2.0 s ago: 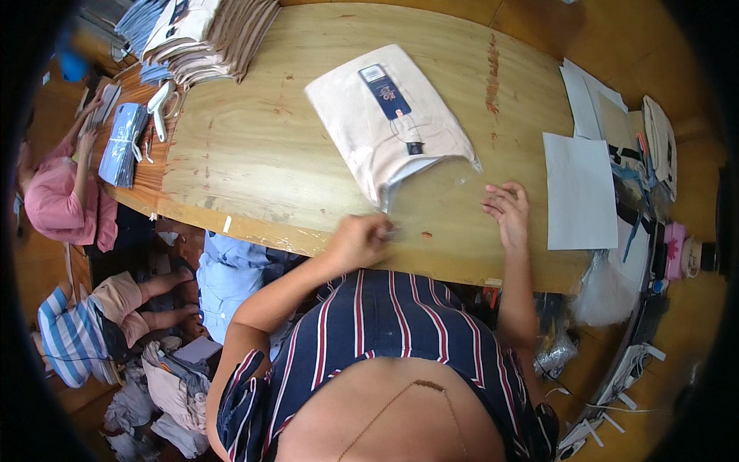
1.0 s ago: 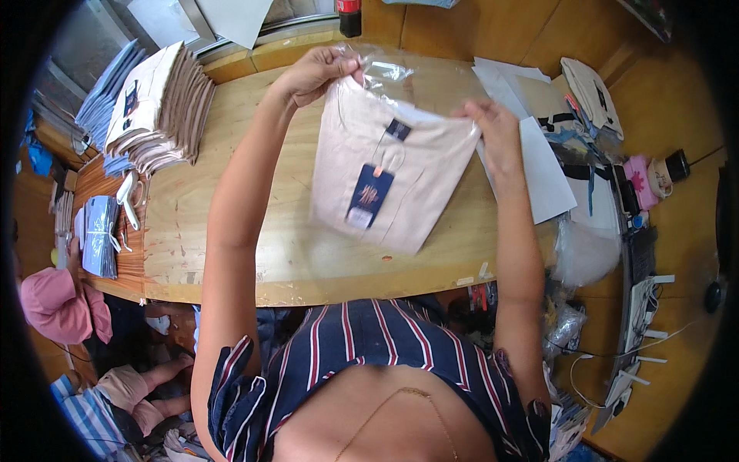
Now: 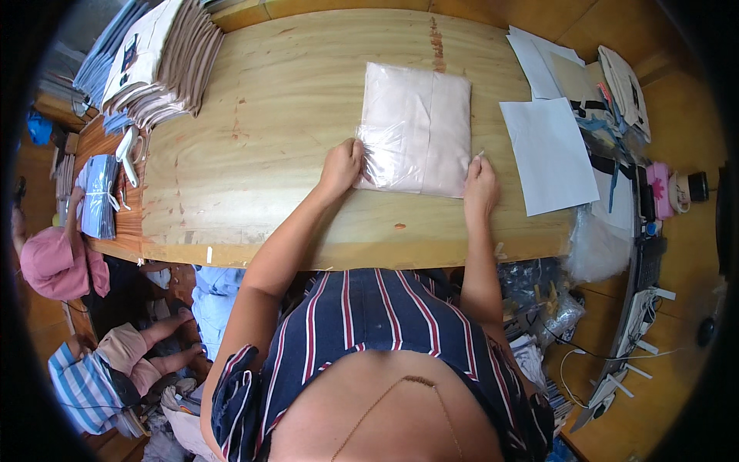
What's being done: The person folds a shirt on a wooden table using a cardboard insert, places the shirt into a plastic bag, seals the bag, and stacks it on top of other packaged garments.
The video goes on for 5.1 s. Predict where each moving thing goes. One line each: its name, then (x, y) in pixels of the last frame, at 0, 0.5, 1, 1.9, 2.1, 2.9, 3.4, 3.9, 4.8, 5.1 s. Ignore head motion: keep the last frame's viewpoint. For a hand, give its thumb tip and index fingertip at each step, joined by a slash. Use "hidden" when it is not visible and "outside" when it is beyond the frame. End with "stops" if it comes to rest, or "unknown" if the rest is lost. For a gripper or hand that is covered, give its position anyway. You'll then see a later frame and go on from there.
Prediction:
pale pink shirt in clear bag: (416, 129) (418, 128) (420, 124) (438, 121) (425, 172) (415, 160) (414, 173) (400, 193) (280, 48) (284, 47)
left hand: (360, 140)/(358, 155) (366, 144)/(364, 140) (395, 154)/(393, 127) (365, 112)/(345, 103) (376, 111)/(347, 103) (419, 163)/(413, 134) (416, 160)/(411, 132) (220, 151)/(213, 142) (184, 100)/(189, 98) (174, 122)/(176, 120)
right hand: (475, 159)/(471, 166) (466, 161)/(466, 151) (431, 162)/(433, 140) (512, 141)/(525, 127) (494, 128)/(499, 124) (429, 138)/(436, 119) (424, 138)/(436, 116) (416, 134)/(417, 121) (318, 80)/(309, 56) (314, 84)/(299, 69)

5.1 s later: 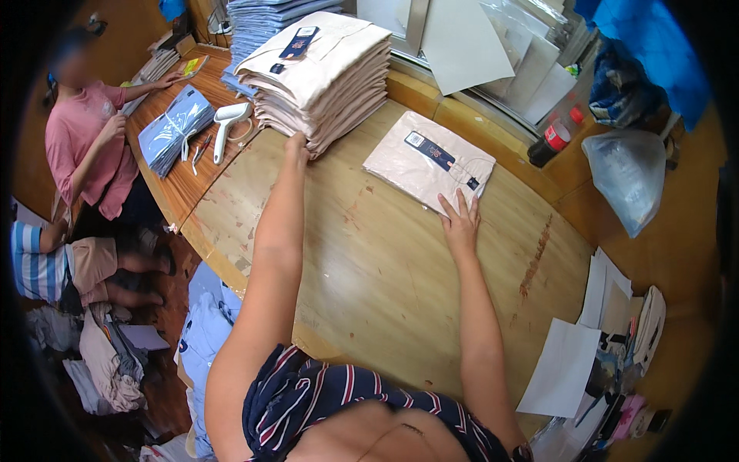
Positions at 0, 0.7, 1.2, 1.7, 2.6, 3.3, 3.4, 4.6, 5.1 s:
pale pink shirt in clear bag: (431, 162) (425, 157) (405, 137) stops
stack of folded pale pink shirts: (318, 81) (260, 204) (265, 236) (272, 232) (283, 251) stops
folded pale pink shirt with tag: (312, 53) (312, 53) (312, 53) (281, 195) (264, 221) (441, 315) (440, 316) (447, 324) (457, 331)
white insert sheet: (560, 368) (560, 368) (560, 368) (560, 368) (560, 368) (560, 367) (559, 364) (633, 332) (633, 332)
white insert sheet: hidden hidden hidden hidden hidden hidden hidden (567, 427) (545, 370)
clear plastic bag: hidden hidden hidden hidden hidden hidden hidden (557, 428) (536, 377)
left hand: (282, 129)/(285, 128) (248, 272)/(261, 269) (185, 314)/(182, 303) (183, 245)/(172, 238) (191, 250)/(167, 220) (371, 342)/(362, 314) (368, 339)/(358, 304) (412, 351)/(424, 318) (518, 358)/(521, 319)
right hand: (431, 212)/(429, 191) (433, 208)/(432, 188) (369, 139)/(362, 142) (364, 152)/(355, 146) (302, 302)/(296, 274) (544, 393)/(552, 397) (543, 390)/(551, 392) (574, 421)/(575, 423) (498, 394)/(506, 388)

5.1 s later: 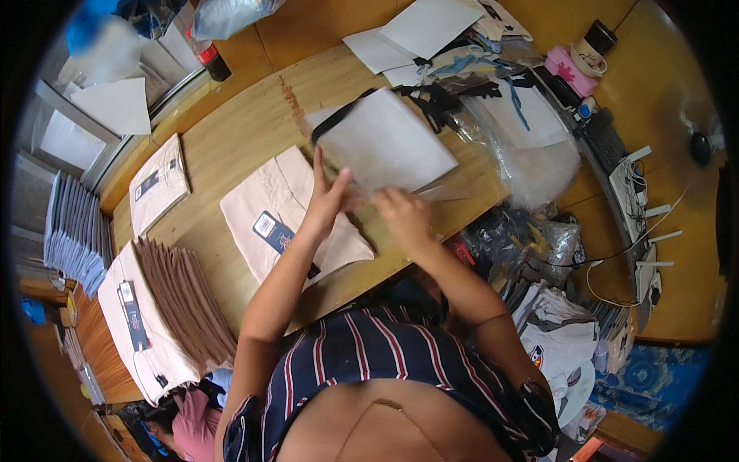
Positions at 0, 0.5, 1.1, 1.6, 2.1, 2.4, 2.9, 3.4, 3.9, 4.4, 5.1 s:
white insert sheet: (385, 143) (362, 140) (372, 167) (369, 158) (373, 154) (376, 154) (368, 154) (364, 151) (395, 186) (437, 213) (457, 75)
clear plastic bag: (387, 156) (370, 154) (382, 179) (377, 171) (382, 171) (385, 173) (382, 175) (391, 182) (414, 211) (420, 211) (274, 264)
black fabric strip: (337, 115) (337, 115) (349, 50) hidden hidden hidden hidden hidden hidden hidden hidden
left hand: (347, 170)/(320, 151) (399, 211)/(397, 179) (420, 246)/(418, 209) (417, 187)/(428, 169) (423, 202)/(427, 170) (425, 199)/(426, 168) (410, 183)/(410, 153) (395, 183)/(390, 158) (391, 172)/(380, 143) (381, 156)/(372, 152) (225, 301)/(219, 292)
right hand: (383, 206)/(380, 194) (416, 133)/(404, 126) (376, 52)/(386, 38) (453, 195)/(446, 177) (446, 209)/(446, 202) (454, 211)/(453, 208) (444, 220)/(447, 206) (447, 236)/(444, 234) (490, 251)/(480, 244) (495, 239)/(504, 229) (492, 100)/(494, 96)

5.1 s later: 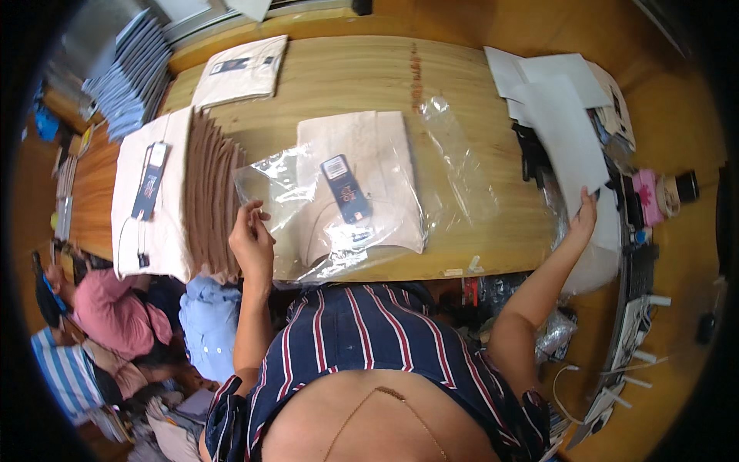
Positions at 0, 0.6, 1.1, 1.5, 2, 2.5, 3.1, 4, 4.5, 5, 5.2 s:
folded pale pink shirt with tag: (358, 185) (358, 185) (358, 185) (358, 185) (358, 185) (358, 185) (363, 208) (348, 133) (362, 183) (365, 204) (396, 197)
white insert sheet: (566, 144) (546, 112) stops
clear plastic bag: (329, 208) (350, 209) (347, 171) (319, 46) (328, 61) (334, 78) (351, 113) (352, 146) (369, 194) (380, 213) (411, 200)
left hand: (259, 214)/(258, 202) (407, 142)/(407, 126) (366, 84)/(380, 82) outside (294, 97)/(289, 94) (296, 129)/(297, 125) (303, 175)/(303, 173) (303, 226)/(301, 227) (382, 276)/(399, 274) (437, 208)/(440, 192) (463, 170)/(458, 147)
right hand: (582, 185)/(585, 182) (422, 224)/(444, 200) (410, 181)/(413, 172) (373, 65)/(365, 61) (397, 88)/(395, 81) (405, 114)/(406, 108) (421, 166)/(423, 159) (426, 195)/(431, 194) (424, 243)/(411, 228) (470, 277)/(466, 260) (452, 278)/(464, 259)

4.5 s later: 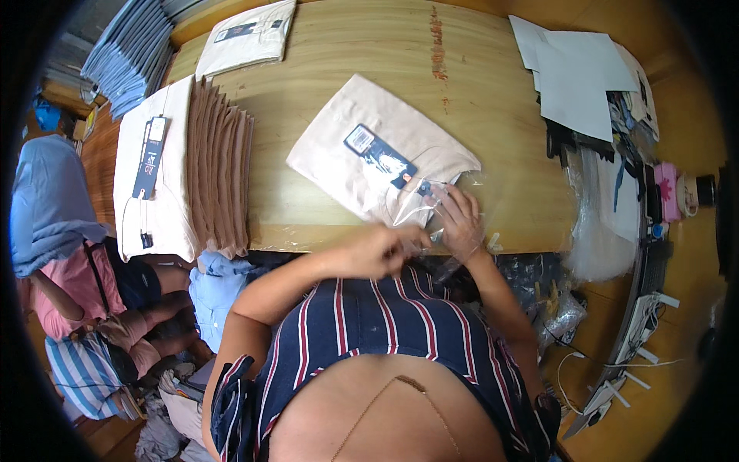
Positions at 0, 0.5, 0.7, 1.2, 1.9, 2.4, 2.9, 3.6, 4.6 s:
folded pale pink shirt with tag: (379, 150) (381, 172) (414, 167) (433, 98) (413, 128) (415, 135) (417, 136) (419, 131) (415, 179)
clear plastic bag: (387, 162) (398, 182) (432, 171) (444, 77) (413, 137) (415, 135) (417, 136) (419, 131) (415, 180)
left hand: (397, 252)/(416, 250) (459, 180)/(462, 162) (494, 143)/(488, 117) (405, 0)/outside (354, 186)/(358, 181) (354, 147)/(348, 156) (345, 154)/(364, 135) (359, 181)/(367, 154) (425, 147)/(419, 116)
right hand: (443, 216)/(430, 199) (489, 255)/(485, 236) (470, 254)/(484, 236) (551, 44)/(547, 34) (476, 196)/(470, 194) (474, 160)/(475, 170) (477, 166)/(481, 150) (469, 205)/(476, 167) (439, 124)/(455, 104)

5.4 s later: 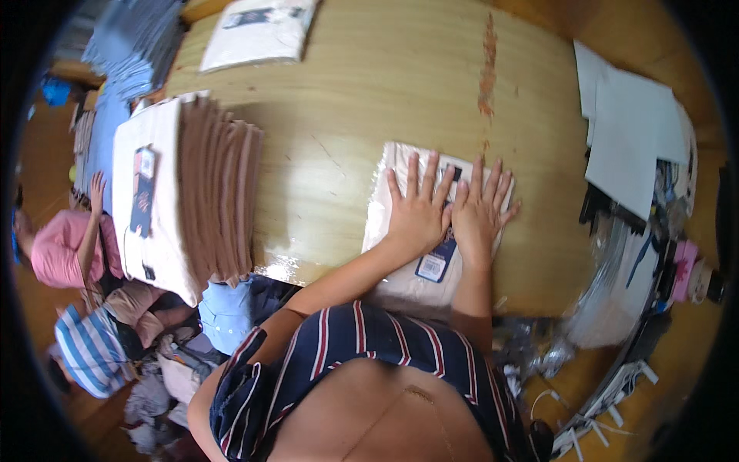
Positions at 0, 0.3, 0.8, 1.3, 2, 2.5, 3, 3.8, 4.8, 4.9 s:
folded pale pink shirt with tag: (436, 225) (435, 226) (351, 63) (257, 24) (264, 20) stops
folded pale pink shirt with tag: (150, 194) (150, 194) (150, 194) (179, 188) (179, 184) (176, 168) (414, 184) (460, 233) stops
clear plastic bag: (436, 225) (435, 226) (351, 63) (257, 24) (264, 20) stops
clear bag with white sheet: hidden hidden hidden hidden hidden hidden (626, 285) (668, 301) (537, 196) (538, 196)
left hand: (450, 206)/(450, 169) (408, 161)/(393, 129) (300, 290)/(294, 249) (145, 256)/(135, 252) (142, 241)/(129, 241) (144, 255)/(132, 252) (353, 247)/(347, 232) (558, 268)/(554, 229) (534, 236)/(550, 228) (535, 239)/(552, 230)
right hand: (464, 183)/(482, 160) (472, 189)/(482, 169) (449, 1)/outside (289, 5)/outside (178, 206)/(179, 197) (230, 241)/(216, 196) (576, 256)/(575, 260) (617, 305)/(619, 299) (543, 293)/(552, 282) (543, 290)/(552, 280)

